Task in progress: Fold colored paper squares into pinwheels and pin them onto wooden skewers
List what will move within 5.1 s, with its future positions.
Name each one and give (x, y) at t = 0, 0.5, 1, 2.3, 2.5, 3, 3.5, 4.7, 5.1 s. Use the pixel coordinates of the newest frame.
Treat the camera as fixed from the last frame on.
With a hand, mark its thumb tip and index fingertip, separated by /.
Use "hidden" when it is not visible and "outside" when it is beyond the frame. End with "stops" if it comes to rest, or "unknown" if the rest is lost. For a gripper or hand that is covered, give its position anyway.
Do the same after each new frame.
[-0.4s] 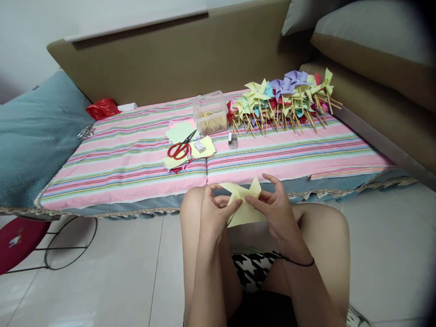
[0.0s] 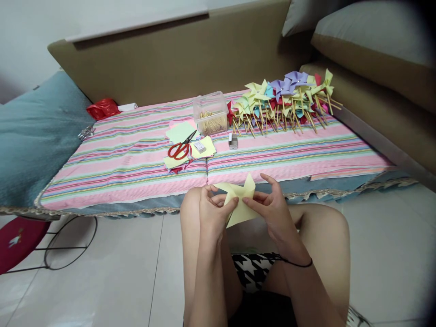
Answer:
yellow paper pinwheel: (240, 198) (239, 202) (228, 192) (240, 188) (240, 188) (244, 187) (246, 187) (242, 197) (237, 197)
left hand: (241, 197)/(217, 192) (239, 200)/(217, 189) (222, 188)/(201, 187) (236, 189)/(214, 189) (239, 189)/(215, 189) (242, 189)/(218, 188) (244, 189)/(220, 187) (240, 197)/(215, 187) (236, 198)/(214, 187)
right hand: (244, 198)/(259, 176) (243, 201)/(257, 177) (253, 207)/(245, 200) (242, 194)/(246, 193) (243, 191)/(248, 192) (247, 190)/(251, 191) (250, 189)/(270, 184) (245, 200)/(259, 177) (238, 199)/(254, 177)

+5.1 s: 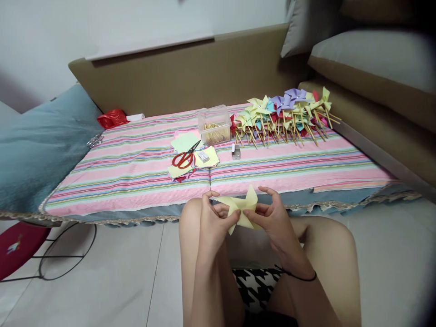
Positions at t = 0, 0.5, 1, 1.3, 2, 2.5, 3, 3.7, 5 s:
yellow paper pinwheel: (242, 208) (232, 200) (234, 198) (230, 196) (223, 197) (223, 198) (222, 198) (221, 197) (225, 198)
open thumbtack box: (236, 152) (236, 152) (234, 151) (236, 153) (235, 155) (235, 154) (231, 159) (244, 154) (248, 152)
left hand: (242, 209)/(219, 197) (229, 195)/(210, 195) (231, 194)/(214, 195) (227, 194)/(211, 195) (220, 193)/(204, 195) (220, 194)/(204, 198) (220, 194)/(204, 196) (219, 193)/(204, 197) (222, 196)/(204, 196)
right hand: (243, 210)/(258, 188) (254, 166)/(254, 168) (237, 156)/(238, 157) (239, 156)/(239, 159) (239, 154)/(236, 150) (239, 153)/(238, 153) (241, 163)/(233, 157) (249, 150)/(249, 151) (255, 177)/(255, 179)

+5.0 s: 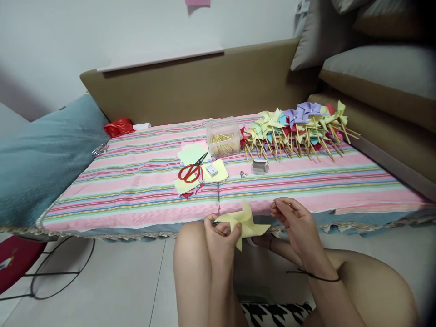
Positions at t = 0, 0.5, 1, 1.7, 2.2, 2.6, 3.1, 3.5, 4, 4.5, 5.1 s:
yellow paper pinwheel: (243, 224) (250, 230) (258, 242) (266, 248) (268, 247) (269, 246) (270, 247) (267, 245) (274, 253) (276, 259) (276, 267)
metal thumbtack: hidden (273, 234) (267, 249) (275, 260) (274, 259) (275, 256) (274, 255) (271, 253) (272, 260) (275, 264) hidden
left hand: (240, 221)/(218, 219) (246, 231)/(220, 230) (259, 248)/(226, 246) (270, 257)/(231, 248) (269, 255)/(233, 246) (274, 256)/(237, 247) (275, 256)/(236, 246) (273, 256)/(234, 246) (272, 260)/(232, 244) (273, 264)/(234, 241) (272, 270)/(238, 245)
right hand: (277, 200)/(276, 201) (277, 236)/(277, 233) (275, 252)/(273, 257) (276, 259)/(280, 266) (274, 256)/(278, 265) (277, 254)/(277, 256) (277, 253)/(276, 255) (274, 252)/(275, 252) (277, 264)/(291, 232) (281, 268)/(295, 232) (280, 271)/(294, 235)

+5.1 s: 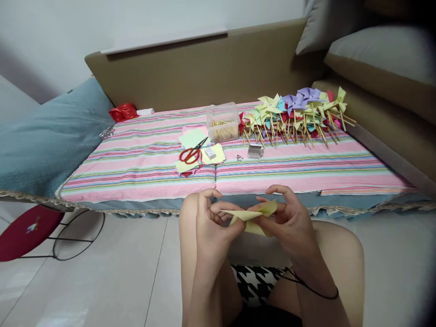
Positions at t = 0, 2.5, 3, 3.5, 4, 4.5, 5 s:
yellow paper pinwheel: (248, 215) hidden hidden (210, 206) (220, 219) (239, 225) (243, 229)
wooden skewer: hidden hidden hidden hidden (263, 209) (257, 223) (258, 227)
right hand: (250, 217)/(267, 194) (216, 127)/(218, 124) (223, 115)/(226, 114) unknown

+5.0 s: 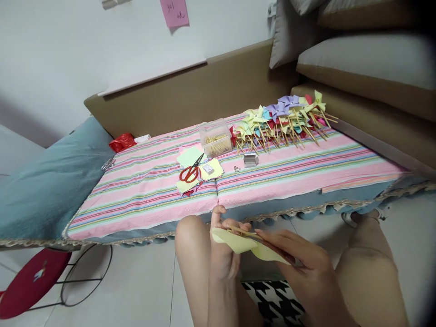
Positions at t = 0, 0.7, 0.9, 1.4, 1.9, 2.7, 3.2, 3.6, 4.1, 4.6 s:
yellow paper pinwheel: (248, 245) (247, 241) (248, 241) (245, 245) (235, 214) (247, 191) (276, 146) (280, 143) (278, 149) (275, 147)
metal thumbtack: hidden hidden hidden hidden hidden (247, 191) (276, 146) (280, 143) (278, 149) (275, 147)
wooden skewer: (262, 241) (255, 234) (257, 233) (259, 240) (254, 239) (263, 222) (286, 171) (288, 160) (289, 164) (285, 162)
left hand: (239, 228)/(222, 213) (240, 221)/(225, 212) (241, 221)/(225, 212) (235, 219)/(226, 210) (233, 211)/(212, 206) (232, 198)/(225, 195) (227, 174)/(226, 170) (231, 185)/(233, 177) stops
right hand: (267, 245)/(255, 234) (266, 243)/(256, 234) (270, 243)/(259, 231) (276, 246)/(261, 240) (265, 250)/(261, 248) (272, 240)/(271, 248) (292, 185)/(291, 187) (291, 169)/(291, 172) (296, 170)/(296, 175) (292, 165)/(294, 173)

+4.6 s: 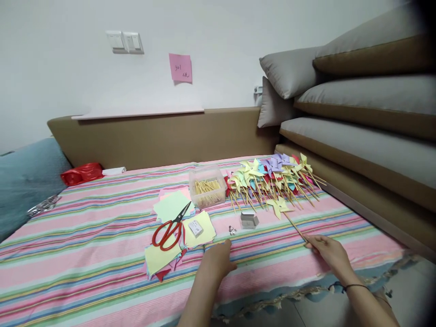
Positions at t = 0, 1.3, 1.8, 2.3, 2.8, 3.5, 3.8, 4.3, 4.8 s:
wooden skewer: hidden hidden (247, 198) (264, 233) stops
small white box: (196, 228) (196, 228) (196, 228) (196, 228) (188, 227) (177, 224) (193, 228) (198, 224) (199, 237)
yellow paper square: (202, 231) (202, 231) (202, 231) (202, 231) (202, 231) (199, 228) (203, 222) (227, 228) (262, 303)
left hand: (233, 268)/(233, 250) (236, 273)/(227, 251) (219, 263)/(216, 246) (218, 263)/(216, 246) (195, 235)/(192, 222) (180, 225)/(167, 218) (195, 235)/(189, 222) (204, 221)/(204, 219) (218, 226)/(257, 261)
right hand: (304, 234)/(307, 244) (202, 184)/(204, 182) (249, 206)/(249, 196) (263, 233)/(265, 231) (208, 246)/(204, 239) (209, 230)/(209, 235) (212, 224)/(213, 230) (235, 244)/(233, 243) (306, 298)/(288, 301)

